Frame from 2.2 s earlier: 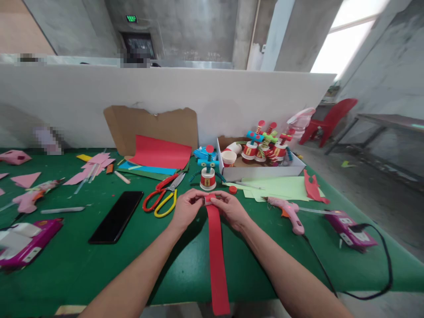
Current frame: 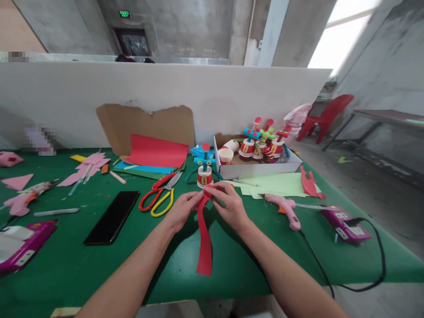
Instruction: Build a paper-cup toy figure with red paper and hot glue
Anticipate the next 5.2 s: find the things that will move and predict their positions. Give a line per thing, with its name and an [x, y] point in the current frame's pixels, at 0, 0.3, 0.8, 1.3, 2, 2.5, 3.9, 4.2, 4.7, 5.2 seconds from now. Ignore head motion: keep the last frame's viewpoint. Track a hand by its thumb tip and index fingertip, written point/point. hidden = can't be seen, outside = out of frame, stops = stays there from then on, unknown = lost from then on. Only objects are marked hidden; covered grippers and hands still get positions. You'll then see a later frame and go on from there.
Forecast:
red paper strip: [204, 233] [197, 235] [192, 238] [179, 248] [207, 185] [210, 197] [210, 186] [209, 189] [217, 190] [212, 186]
left hand: [205, 191]/[207, 199] [205, 194]/[203, 191] [204, 197]/[201, 199] [206, 226]/[204, 231] [184, 182]/[187, 184] [206, 195]/[205, 195] [206, 198]/[202, 201] [207, 196]/[201, 200] [202, 202]/[207, 196] [208, 199]/[205, 202]
right hand: [213, 198]/[202, 188] [210, 200]/[199, 189] [209, 205]/[201, 189] [209, 220]/[206, 222] [219, 194]/[222, 194] [212, 194]/[215, 194] [211, 194]/[209, 194] [210, 197]/[209, 194] [216, 191]/[216, 188] [214, 195]/[211, 190]

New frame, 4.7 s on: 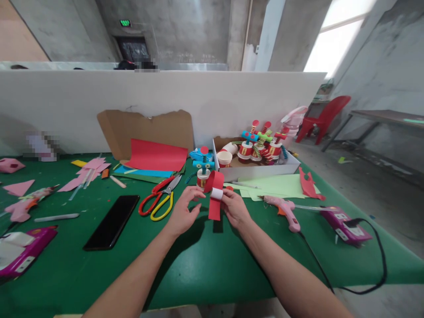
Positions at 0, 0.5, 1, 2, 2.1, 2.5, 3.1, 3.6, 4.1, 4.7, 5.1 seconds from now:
red paper strip: [216, 193] [211, 189] [210, 189] [209, 182] [209, 182] [209, 183] [215, 189] [211, 184] stops
pink hot glue gun: [282, 208] [282, 208] [282, 208] [282, 208] [282, 208] [282, 208] [284, 211] [282, 208] [274, 205] [254, 237] [259, 242]
light green paper strip: [269, 186] [269, 186] [269, 186] [269, 186] [269, 186] [269, 186] [269, 186] [269, 186] [248, 187] [248, 222] [248, 222]
left hand: [201, 205]/[206, 199] [207, 202]/[204, 205] [210, 201]/[204, 202] [208, 200]/[209, 196] [209, 200]/[210, 195] [206, 199]/[208, 200] [212, 208]/[214, 205] [208, 201]/[211, 196] [208, 201]/[210, 197] [203, 198]/[205, 195] [204, 198]/[205, 194]
right hand: [215, 193]/[215, 191] [213, 198]/[210, 192] [216, 199]/[213, 195] [209, 197]/[209, 197] [209, 199]/[209, 199] [207, 201]/[210, 196] [283, 216]/[289, 223] [283, 207]/[276, 213] [273, 206]/[263, 212] [248, 242]/[256, 250] [260, 249]/[272, 266]

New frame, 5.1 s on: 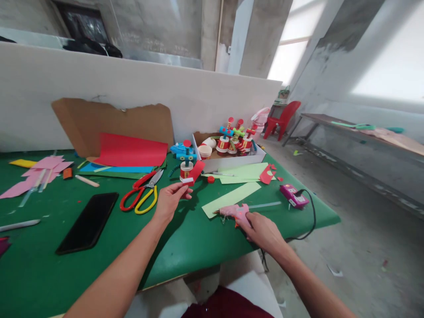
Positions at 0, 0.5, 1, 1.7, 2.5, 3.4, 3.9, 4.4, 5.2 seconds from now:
pink hot glue gun: [238, 215] [238, 216] [238, 216] [238, 216] [237, 203] [215, 182] [211, 181] [210, 182] [214, 182]
light green paper strip: [231, 200] [222, 204] [218, 202] [245, 169] stops
right hand: [239, 220]/[247, 230] [235, 201]/[228, 192] [227, 185]/[227, 187] [247, 164]/[247, 161] [239, 211]/[242, 211] [215, 191]/[210, 187] [212, 191]/[207, 184] [211, 191]/[206, 183] [215, 190]/[210, 190]

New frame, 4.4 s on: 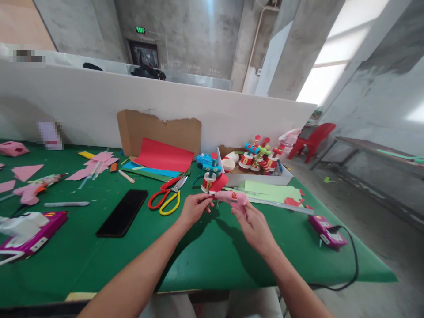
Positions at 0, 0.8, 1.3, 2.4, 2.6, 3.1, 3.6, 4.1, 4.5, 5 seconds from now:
red paper strip: [219, 185] [219, 185] [219, 185] [218, 185] [219, 185] [222, 190] [222, 194] [218, 188] [215, 180] [214, 181]
pink hot glue gun: [234, 199] [237, 199] [240, 199] [238, 198] [240, 199] [252, 203] [267, 214] [271, 217] stops
left hand: [213, 198]/[215, 199] [212, 199]/[216, 198] [212, 199]/[215, 198] [213, 199]/[216, 200] [213, 199]/[215, 199] [216, 199]/[215, 200] [213, 196]/[211, 196] [207, 190]/[207, 190] [210, 194]/[210, 193] [210, 194]/[210, 192]
right hand: [234, 207]/[228, 198] [238, 208]/[232, 207] [240, 207]/[234, 203] [238, 208]/[233, 200] [241, 208]/[236, 205] [248, 212]/[247, 214] [266, 220]/[270, 226] [233, 184]/[228, 191] [219, 189]/[216, 189] [214, 193]/[216, 191]

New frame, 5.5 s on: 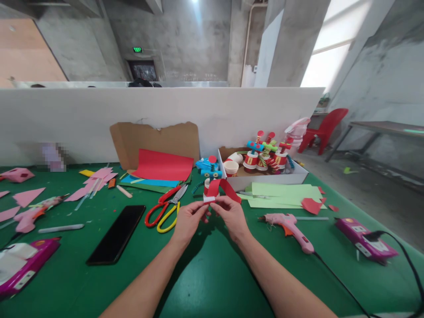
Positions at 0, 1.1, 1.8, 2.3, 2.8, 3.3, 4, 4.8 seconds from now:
red paper strip: [214, 188] [216, 190] [216, 191] [216, 190] [215, 191] [215, 193] [217, 203] [217, 204]
right hand: [211, 203]/[210, 200] [212, 200]/[214, 201] [213, 201]/[214, 202] [211, 204]/[213, 205] [209, 206]/[211, 207] stops

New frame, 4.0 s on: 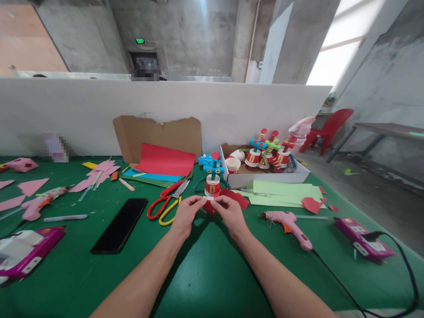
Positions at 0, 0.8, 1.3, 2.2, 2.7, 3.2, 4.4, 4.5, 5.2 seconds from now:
red paper strip: [219, 199] [219, 200] [217, 199] [197, 199] [197, 195] [196, 194] [201, 194] stops
left hand: [210, 198]/[207, 200] [211, 199]/[209, 202] [202, 190]/[199, 199] [199, 191]/[195, 191] [201, 192]/[196, 196] [200, 191]/[195, 196] [204, 196]/[200, 200] [205, 196]/[201, 201] [204, 196]/[197, 203]
right hand: [209, 201]/[212, 204] [210, 200]/[211, 205] [216, 195]/[217, 200] [200, 216]/[203, 218] [201, 213]/[203, 213] [200, 213]/[201, 213] [204, 207]/[206, 209] [204, 206]/[205, 208] [205, 208]/[203, 207]

